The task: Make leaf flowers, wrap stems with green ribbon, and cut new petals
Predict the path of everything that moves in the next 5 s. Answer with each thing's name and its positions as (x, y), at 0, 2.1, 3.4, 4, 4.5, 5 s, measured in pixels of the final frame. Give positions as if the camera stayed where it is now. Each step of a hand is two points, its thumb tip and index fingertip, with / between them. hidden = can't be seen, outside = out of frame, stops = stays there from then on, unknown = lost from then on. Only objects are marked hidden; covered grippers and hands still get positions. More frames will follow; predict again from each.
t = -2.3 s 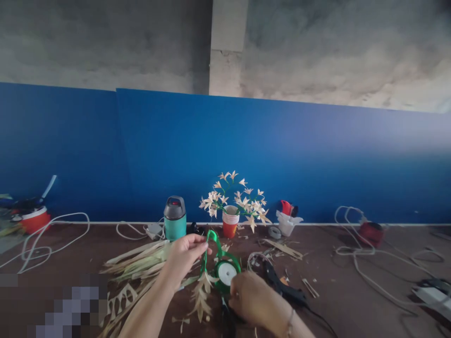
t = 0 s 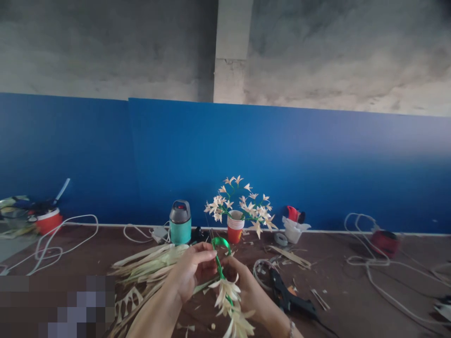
leaf flower sprig with green stem: (226, 291) (228, 293) (223, 300) (223, 301) (217, 304) (216, 302)
right hand: (215, 300)/(218, 275) (215, 289)/(214, 268) (217, 281)/(215, 272) (216, 282)/(215, 272) (213, 284)/(214, 272) (215, 280)/(215, 271)

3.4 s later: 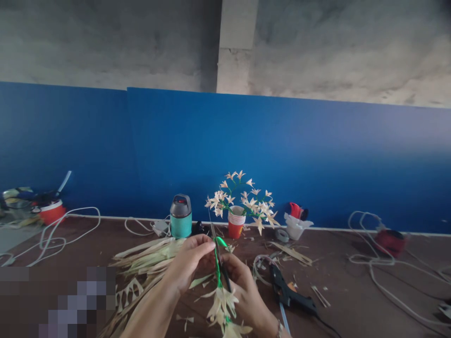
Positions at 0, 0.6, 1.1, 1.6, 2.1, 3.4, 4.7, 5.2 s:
leaf flower sprig with green stem: (222, 296) (222, 297) (216, 299) (215, 297) (213, 295) (212, 294) (204, 242) (212, 238)
black scissors: (221, 263) (223, 265) (222, 265) (224, 266) (225, 267) hidden (217, 315) (217, 315)
left hand: (219, 243)/(211, 250) (219, 244)/(211, 250) (219, 247)/(212, 251) (218, 246)/(213, 250) (217, 246)/(213, 248) (218, 248)/(212, 249) (223, 254)/(222, 266) (225, 256)/(225, 269)
right hand: (216, 277)/(215, 268) (216, 278)/(215, 267) (212, 280)/(214, 268) (215, 276)/(215, 266) (216, 274)/(217, 269) (224, 319)/(222, 315) (230, 267)/(225, 266) (228, 270)/(225, 279)

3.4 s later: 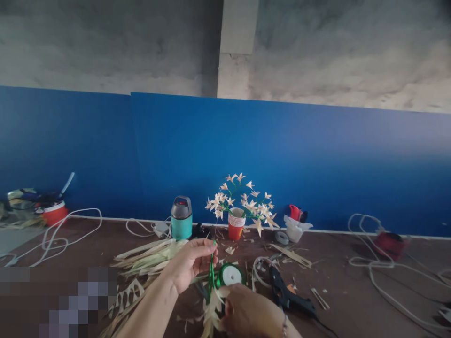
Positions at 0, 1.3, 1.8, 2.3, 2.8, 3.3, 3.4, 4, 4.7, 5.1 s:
leaf flower sprig with green stem: (212, 293) (205, 242) (213, 239) (215, 235) (213, 236) stops
left hand: (219, 248)/(213, 250) (223, 254)/(222, 267) (225, 257)/(225, 270) (217, 249)/(218, 252) (210, 242)/(210, 241) (211, 249)/(205, 250) (211, 247)/(205, 249) (209, 245)/(205, 245) (216, 248)/(213, 246) (212, 244)/(209, 247)
right hand: (224, 320)/(222, 316) (230, 267)/(225, 267) (228, 271)/(225, 280) (215, 270)/(216, 273) (208, 268)/(211, 277) (207, 270)/(209, 274) (208, 268)/(210, 273) (208, 266)/(212, 269) (213, 261)/(217, 263) (215, 260)/(222, 264)

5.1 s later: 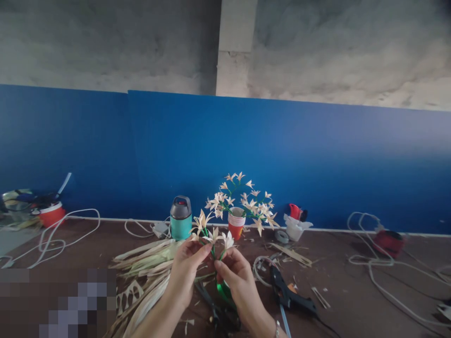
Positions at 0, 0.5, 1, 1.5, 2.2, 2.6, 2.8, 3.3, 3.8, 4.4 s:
leaf flower sprig with green stem: (214, 239) (214, 243) (212, 243) (217, 250) (219, 253) (218, 245) (212, 242) (214, 244) (218, 242) (229, 256)
left hand: (212, 244)/(209, 247) (212, 244)/(208, 245) (209, 241)/(204, 243) (215, 247)/(210, 247) (224, 262)/(224, 256) (218, 254)/(215, 253) (211, 244)/(207, 246) (213, 253)/(210, 257) (215, 247)/(215, 252) (225, 259)/(222, 268)
right hand: (215, 261)/(222, 265) (214, 265)/(218, 265) (216, 267)/(216, 266) (221, 259)/(219, 255) (225, 252)/(225, 266) (221, 261)/(221, 262) (216, 269)/(218, 260) (214, 260)/(216, 270) (213, 264)/(219, 266) (235, 246)/(233, 247)

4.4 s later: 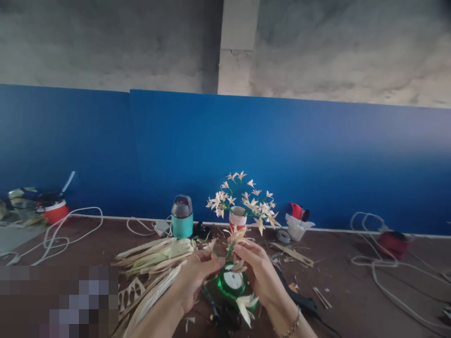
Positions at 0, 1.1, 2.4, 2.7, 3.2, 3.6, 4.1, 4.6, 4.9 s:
leaf flower sprig with green stem: (230, 255) (220, 248) (220, 231) (221, 233) (217, 238) (221, 239) (221, 241) (214, 236) (218, 232)
left hand: (226, 258)/(222, 267) (214, 251)/(218, 258) (227, 253)/(228, 252) (220, 247)/(220, 244) (216, 246)/(213, 248) (220, 250)/(215, 254) (222, 253)/(217, 259) (216, 246)/(215, 245) (213, 243)/(211, 235)
right hand: (236, 245)/(234, 247) (224, 260)/(225, 262) (229, 255)/(225, 244) (225, 255)/(221, 254) (220, 265)/(213, 260) (226, 257)/(223, 254) (226, 262)/(225, 269) (214, 265)/(212, 262) (220, 256)/(221, 264)

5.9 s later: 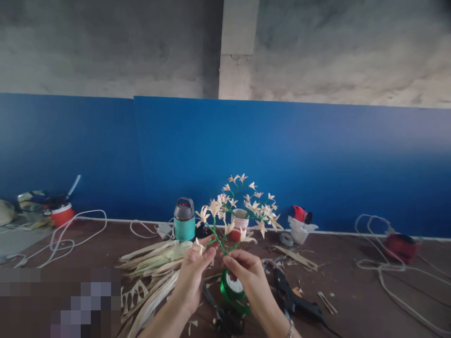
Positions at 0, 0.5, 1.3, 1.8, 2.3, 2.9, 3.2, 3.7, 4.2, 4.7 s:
leaf flower sprig with green stem: (220, 235) (216, 238) (220, 246) (221, 243) (220, 247) (221, 244) (219, 243) (218, 243) stops
left hand: (215, 247)/(214, 236) (214, 249)/(211, 245) (214, 256)/(221, 260) (221, 250)/(220, 252) (223, 253)/(219, 263) (222, 250)/(220, 254) (215, 244)/(213, 249) (211, 245)/(210, 250) (209, 250)/(208, 255) (208, 250)/(209, 255)
right hand: (224, 257)/(225, 266) (222, 261)/(222, 268) (223, 267)/(223, 274) (224, 262)/(222, 265) (220, 261)/(220, 260) (228, 253)/(227, 256) (227, 258)/(226, 261) (224, 258)/(223, 259) stops

